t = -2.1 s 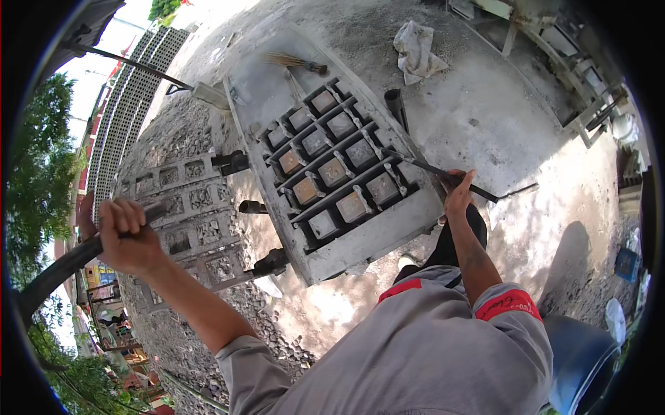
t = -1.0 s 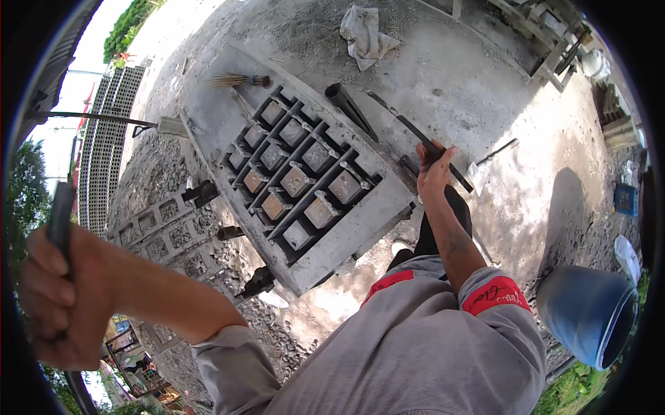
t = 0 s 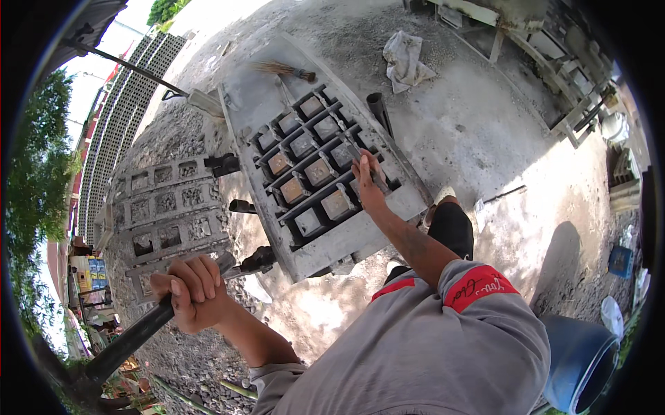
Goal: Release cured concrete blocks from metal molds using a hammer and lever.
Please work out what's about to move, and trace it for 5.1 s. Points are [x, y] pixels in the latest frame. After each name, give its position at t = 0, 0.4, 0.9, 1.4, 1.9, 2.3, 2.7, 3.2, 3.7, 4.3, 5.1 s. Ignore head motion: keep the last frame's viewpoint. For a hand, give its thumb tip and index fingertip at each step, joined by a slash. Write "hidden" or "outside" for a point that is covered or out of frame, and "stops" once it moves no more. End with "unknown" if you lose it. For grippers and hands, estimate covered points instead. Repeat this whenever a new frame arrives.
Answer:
claw hammer: [125, 345] [149, 301] [359, 192] [141, 237] [248, 83] [357, 162] [76, 104] [351, 127] [197, 120] hidden outside
long flat metal chisel bar: [364, 164] [364, 177] [356, 137] stops
left hand: [172, 289]/[181, 298] [235, 272]/[233, 281] [361, 218]/[365, 230] [170, 241]/[198, 171] [279, 171]/[306, 142] [351, 192]/[356, 198] [187, 118]/[219, 97] [346, 172]/[350, 174] [295, 138]/[293, 138] [147, 54]/[134, 62] [232, 38]/[215, 40]
right hand: [369, 160]/[362, 154] [381, 222]/[379, 198] [362, 231]/[345, 242] [259, 248]/[230, 164] [298, 221]/[313, 150] [359, 209]/[362, 197] [220, 192]/[219, 106] [334, 181]/[335, 179] [296, 152]/[293, 128] [116, 101]/[129, 37] [214, 29]/[231, 15]

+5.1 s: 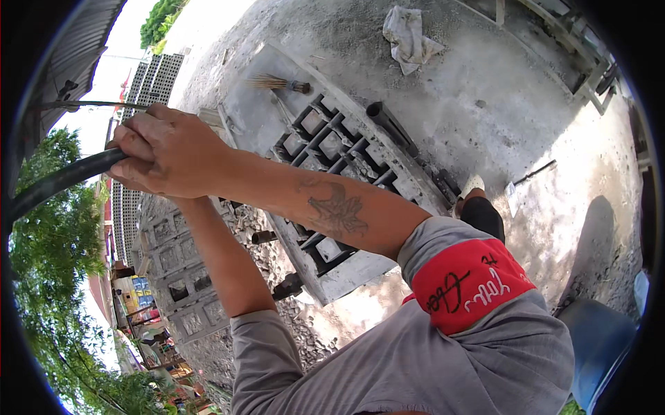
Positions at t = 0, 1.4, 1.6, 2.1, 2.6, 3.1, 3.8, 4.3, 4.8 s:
claw hammer: [52, 185] [212, 112] [57, 234] [242, 163] [131, 266] [74, 301] [126, 280] [239, 211] [223, 315]
left hand: [167, 149]/[151, 159] [241, 148]/[250, 149] [100, 167]/[90, 188] [266, 181]/[279, 183] [220, 206]/[210, 212] [141, 242]/[130, 263] [186, 275]/[188, 273] [250, 229]/[259, 228] [252, 311]/[263, 319]
right hand: [134, 176]/[145, 136] [231, 175]/[238, 147] [114, 221]/[99, 185] [261, 189]/[270, 183] [198, 238]/[189, 225] [131, 296]/[116, 271] [177, 302]/[169, 280] [243, 239]/[246, 236] [308, 306]/[293, 287]

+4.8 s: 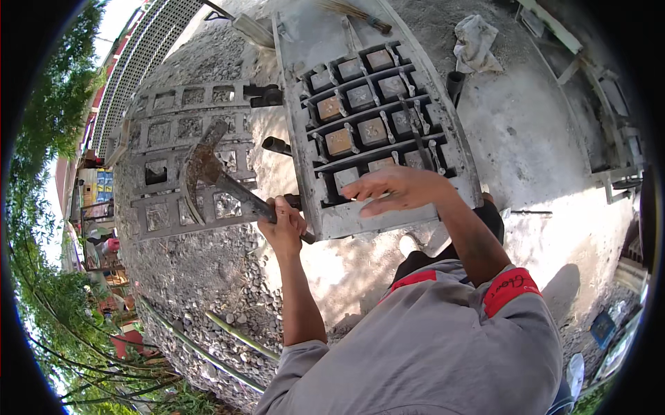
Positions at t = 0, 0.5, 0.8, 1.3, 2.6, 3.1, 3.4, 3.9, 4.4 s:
claw hammer: [234, 189] [205, 300] [305, 255] [267, 285] [448, 191] [449, 262] [440, 292] [364, 250] [372, 281]
long flat metal chisel bar: [421, 150] [421, 150] [421, 150] [421, 150] [421, 150] [421, 150] [434, 187] [477, 228] [436, 211]
left hand: [278, 195]/[285, 212] [240, 258]/[248, 261] [323, 266]/[319, 272] [325, 257]/[316, 263] [458, 212]/[442, 211] [460, 280]/[454, 278] [449, 310]/[442, 306] [374, 262]/[366, 264] [380, 293]/[374, 297]
right hand: [369, 206]/[350, 181] [553, 211]/[550, 208] [559, 208]/[556, 203] [513, 261]/[513, 261] [491, 366]/[488, 365] [494, 332]/[492, 329] [449, 280]/[437, 279] [470, 320]/[467, 312] [433, 353]/[432, 338]

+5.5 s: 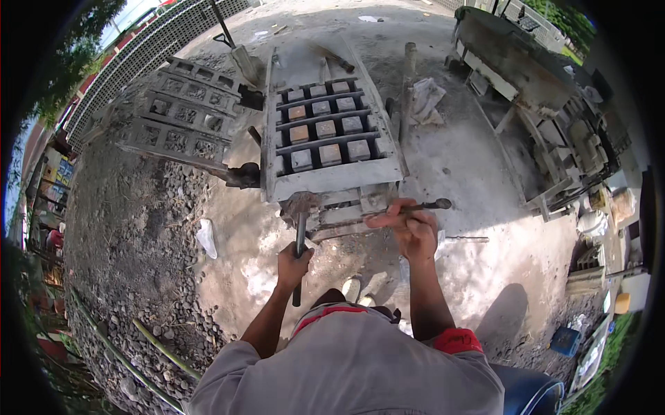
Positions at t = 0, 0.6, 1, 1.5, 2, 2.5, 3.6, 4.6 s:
claw hammer: [301, 233] [300, 157] [282, 152] [285, 143] [300, 105] [296, 116] [336, 131] [335, 137]
long flat metal chisel bar: [405, 209] [439, 122] [377, 112] [384, 118] [332, 109] [330, 128] [350, 155] [350, 157]
left hand: [311, 249]/[307, 254] [306, 164]/[303, 168] [288, 154]/[287, 157] [296, 146]/[295, 149] [313, 109]/[310, 114] [304, 116]/[302, 123] [343, 125]/[338, 140] [346, 131]/[339, 145]
right hand: [417, 219]/[394, 211] [420, 88]/[417, 95] [370, 81]/[360, 90] [375, 93]/[372, 105] [335, 93]/[340, 93] [323, 116]/[332, 120] [346, 141]/[352, 147] [346, 142]/[353, 148]

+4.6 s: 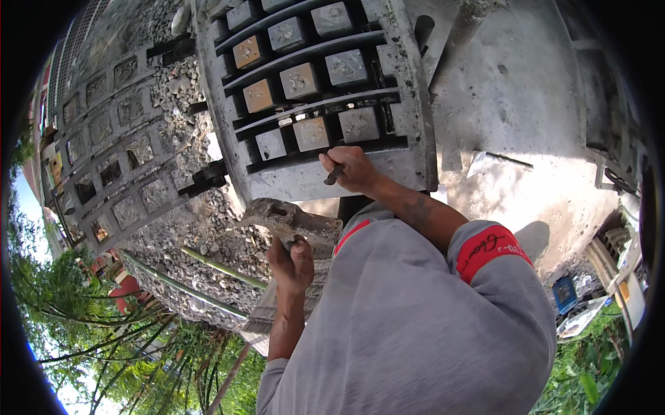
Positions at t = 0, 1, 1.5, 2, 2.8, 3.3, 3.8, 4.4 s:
claw hammer: [287, 233] [294, 221] [322, 192] [293, 229] [309, 235] [321, 210] [322, 219] [262, 228]
long flat metal chisel bar: [336, 172] [341, 162] [356, 159] [340, 186] [343, 178] [348, 177] [358, 174] [354, 164]
left hand: [302, 235]/[300, 223] [300, 229]/[304, 221] [324, 206]/[319, 211] [294, 237]/[303, 226] [320, 237]/[313, 237] [327, 225]/[318, 229] [327, 227]/[321, 228] [274, 235]/[264, 229]
right hand: [323, 159]/[338, 165] [330, 151]/[344, 159] [343, 147]/[357, 157] [321, 176]/[344, 182] [329, 171]/[341, 178] [332, 171]/[345, 178] [340, 170]/[353, 176] [320, 155]/[335, 174]

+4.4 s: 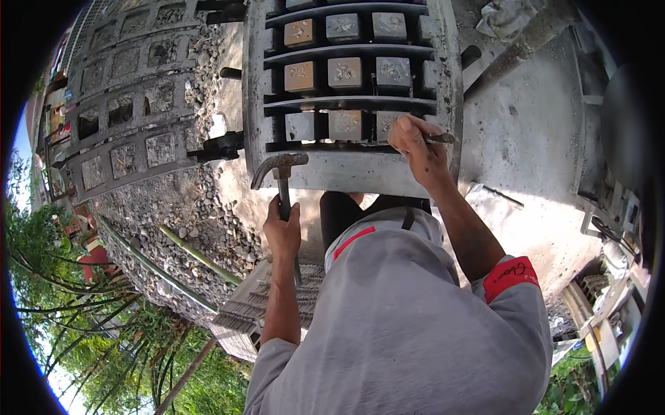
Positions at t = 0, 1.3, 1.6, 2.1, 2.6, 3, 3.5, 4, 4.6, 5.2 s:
claw hammer: [284, 197] [248, 207] [210, 214] [214, 211] [213, 223] [217, 219] [212, 222] [218, 208] [215, 205] [224, 205]
long flat metal chisel bar: [428, 138] [256, 158] [260, 161] [258, 161] [258, 163] [259, 163] [260, 162] stops
left hand: [296, 207]/[284, 200] [250, 222]/[254, 235] [211, 225]/[230, 232] [210, 229]/[230, 233] [211, 241]/[230, 240] [213, 237]/[232, 239] [209, 239]/[229, 238] [212, 231]/[227, 235] [211, 224]/[228, 236] [217, 227]/[232, 238]
right hand: [402, 121]/[404, 146] [240, 153]/[255, 159] [251, 152]/[264, 159] stops

